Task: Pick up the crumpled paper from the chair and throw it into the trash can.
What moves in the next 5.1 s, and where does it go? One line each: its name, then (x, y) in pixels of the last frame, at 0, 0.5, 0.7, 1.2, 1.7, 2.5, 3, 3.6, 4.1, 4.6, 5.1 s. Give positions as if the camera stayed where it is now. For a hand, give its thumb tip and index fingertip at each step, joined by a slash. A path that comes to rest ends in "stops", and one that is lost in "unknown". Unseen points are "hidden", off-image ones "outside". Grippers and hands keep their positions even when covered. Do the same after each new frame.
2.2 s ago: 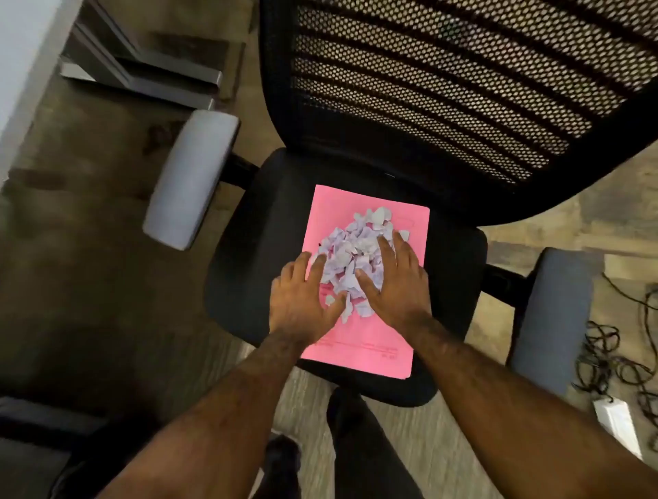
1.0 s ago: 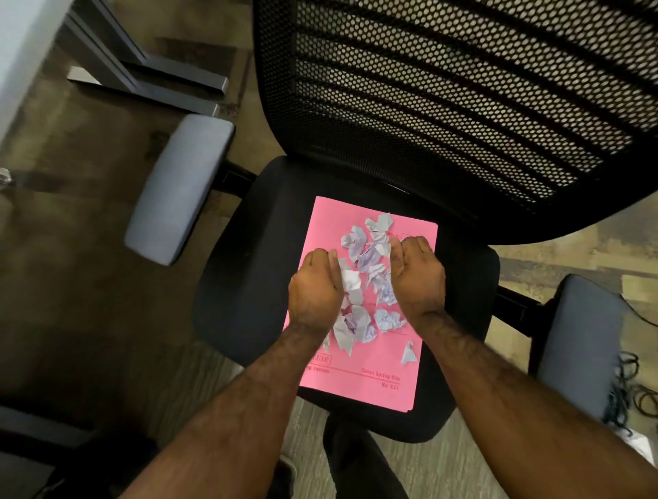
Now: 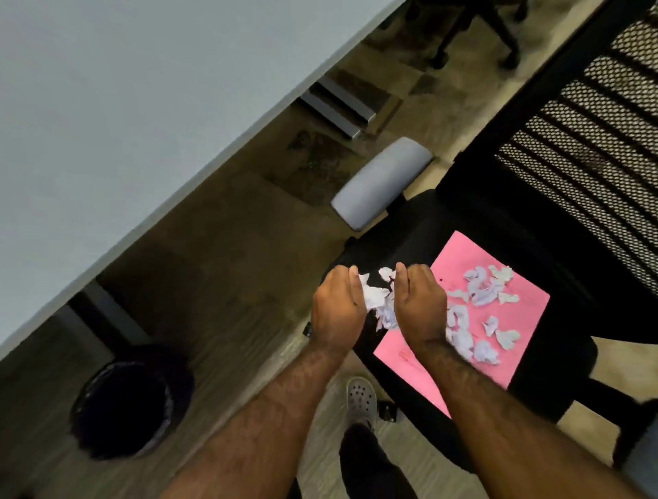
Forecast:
large bunch of crumpled white paper: (380, 297) (231, 332) (178, 359) (134, 406) (148, 400) (148, 400) (148, 400) hidden hidden hidden hidden
medium bunch of crumpled white paper: (475, 335) (475, 335) (475, 335) (475, 335) (475, 335) (475, 335) (475, 335) (475, 335) (475, 335) (459, 316) (463, 313)
left hand: (349, 268)/(348, 290) (141, 339)/(152, 356) (70, 388)/(86, 400) (35, 449)/(51, 449) (93, 439)/(80, 436) (106, 436)/(95, 425) (225, 395)/(215, 365) (433, 365)/(418, 312) (454, 365)/(459, 312) (458, 320)/(451, 314) (459, 307)/(445, 307)
right hand: (404, 268)/(405, 286) (196, 303)/(211, 318) (121, 337)/(135, 350) (59, 408)/(76, 400) (93, 419)/(92, 402) (102, 428)/(118, 395) (227, 379)/(251, 339) (462, 357)/(493, 335) (453, 348)/(505, 336) (465, 319)/(468, 310) (480, 305)/(483, 318)

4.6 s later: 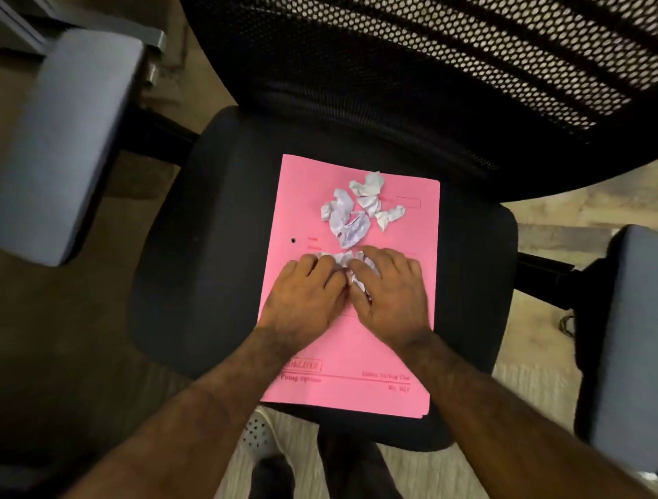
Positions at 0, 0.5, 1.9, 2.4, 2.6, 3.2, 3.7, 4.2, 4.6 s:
medium bunch of crumpled white paper: (350, 270) (350, 265) outside outside outside hidden hidden hidden hidden
left hand: (343, 283)/(335, 276) (331, 270)/(318, 276) outside outside outside outside outside (253, 412)/(228, 348) (376, 250)/(351, 199)
right hand: (352, 276)/(353, 259) (363, 246)/(376, 259) outside outside outside outside outside (274, 354)/(311, 263) (384, 219)/(389, 173)

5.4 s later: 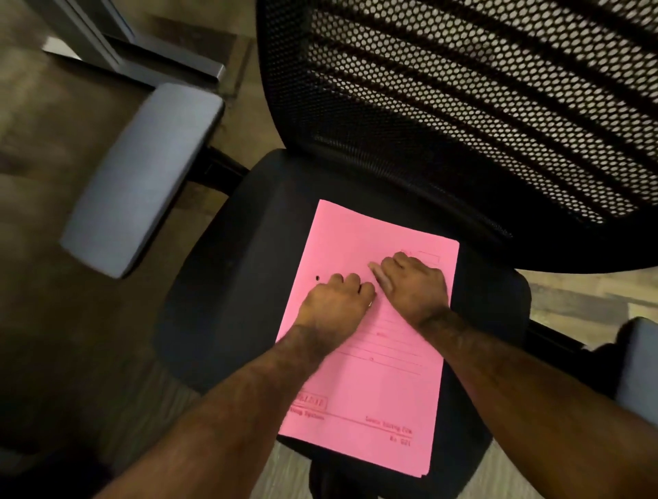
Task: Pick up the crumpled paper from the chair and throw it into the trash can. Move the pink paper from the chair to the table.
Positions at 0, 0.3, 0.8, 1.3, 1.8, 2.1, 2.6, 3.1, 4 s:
small bunch of crumpled white paper: (372, 293) (317, 294) outside outside outside outside hidden hidden hidden
pink paper folder: (370, 330) (370, 330) (370, 330) (370, 330) (370, 330) (370, 330) (370, 330) (370, 330) (362, 318)
left hand: (352, 305)/(355, 293) (307, 285)/(297, 298) outside outside outside outside outside outside (286, 388)/(273, 351)
right hand: (376, 268)/(385, 268) (339, 273)/(350, 283) outside outside outside outside outside outside (399, 405)/(450, 376)

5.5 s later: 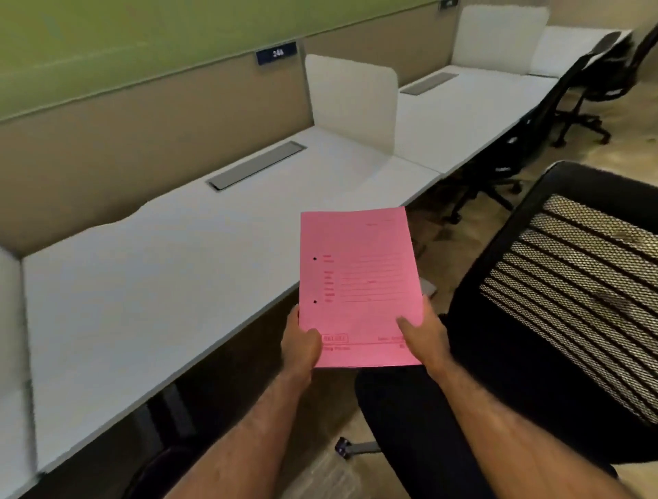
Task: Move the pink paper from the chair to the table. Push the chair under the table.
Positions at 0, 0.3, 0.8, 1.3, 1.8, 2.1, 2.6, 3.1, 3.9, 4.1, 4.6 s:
pink paper folder: (361, 286) (270, 269) (183, 245) (173, 215) (181, 208) stops
left hand: (323, 320)/(310, 303) (239, 307)/(227, 293) (153, 279)/(149, 273) (150, 245)/(140, 243) (163, 230)/(149, 230) (176, 228)/(157, 225) (179, 229)/(161, 222) (165, 220)/(147, 213) (157, 283)/(134, 272) (170, 302)/(144, 287) (208, 369)/(172, 348)
right hand: (402, 319)/(411, 294) (311, 289)/(320, 270) (220, 244)/(235, 232) (201, 210)/(215, 201) (201, 203)/(213, 196) (198, 210)/(209, 200) (198, 213)/(207, 202) (184, 212)/(194, 200) (187, 274)/(203, 245) (206, 290)/(223, 258) (255, 353)/(268, 305)

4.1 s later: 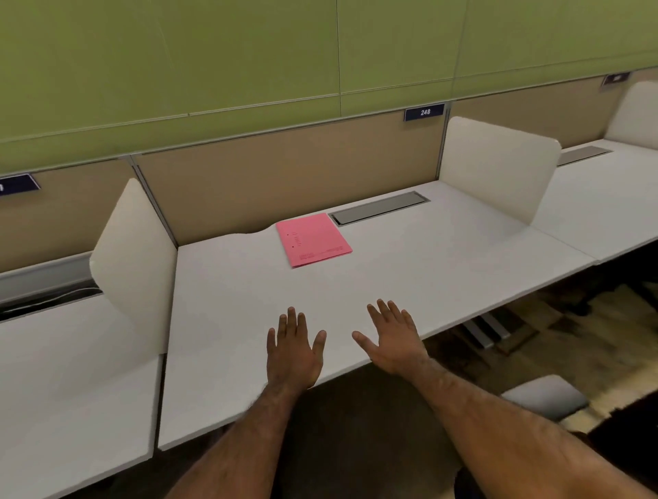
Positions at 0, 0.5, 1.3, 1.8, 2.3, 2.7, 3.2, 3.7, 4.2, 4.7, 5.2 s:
black mesh-back office chair: (596, 453) (596, 453) (596, 453) (596, 453) outside outside outside hidden hidden hidden hidden
left hand: (321, 332)/(298, 310) (363, 424)/(327, 385) outside outside outside unknown
right hand: (356, 332)/(372, 302) (414, 426)/(426, 372) outside outside unknown

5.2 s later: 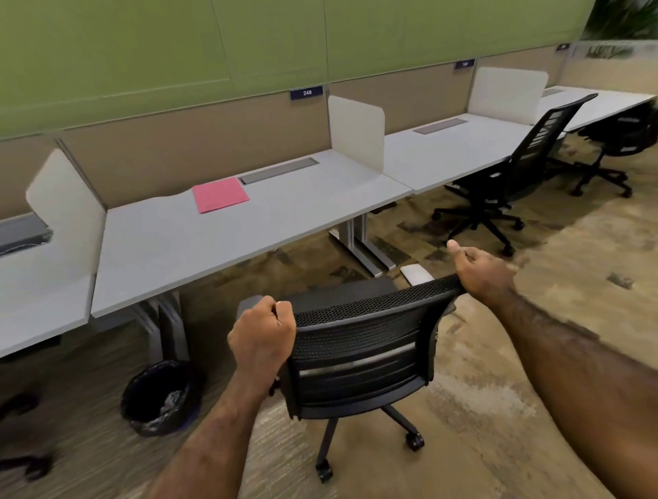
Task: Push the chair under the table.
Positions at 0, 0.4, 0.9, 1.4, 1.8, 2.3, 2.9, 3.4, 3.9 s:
black mesh-back office chair: (357, 355) (344, 319) (316, 287) (282, 268) (263, 256) (260, 251) (262, 253) (269, 250) (268, 248)
left hand: (277, 299)/(275, 322) (289, 249)/(261, 248) (250, 217)/(222, 222) (212, 202)/(191, 210) (198, 188)/(183, 198) (197, 179)/(187, 190) (204, 180)/(192, 192) (214, 180)/(199, 193) (203, 179)/(188, 191)
right hand: (450, 241)/(453, 255) (409, 202)/(413, 205) (359, 186)/(357, 187) (313, 175)/(321, 182) (292, 169)/(306, 183) (289, 165)/(306, 183) (294, 167)/(311, 184) (302, 166)/(316, 183) (296, 161)/(311, 181)

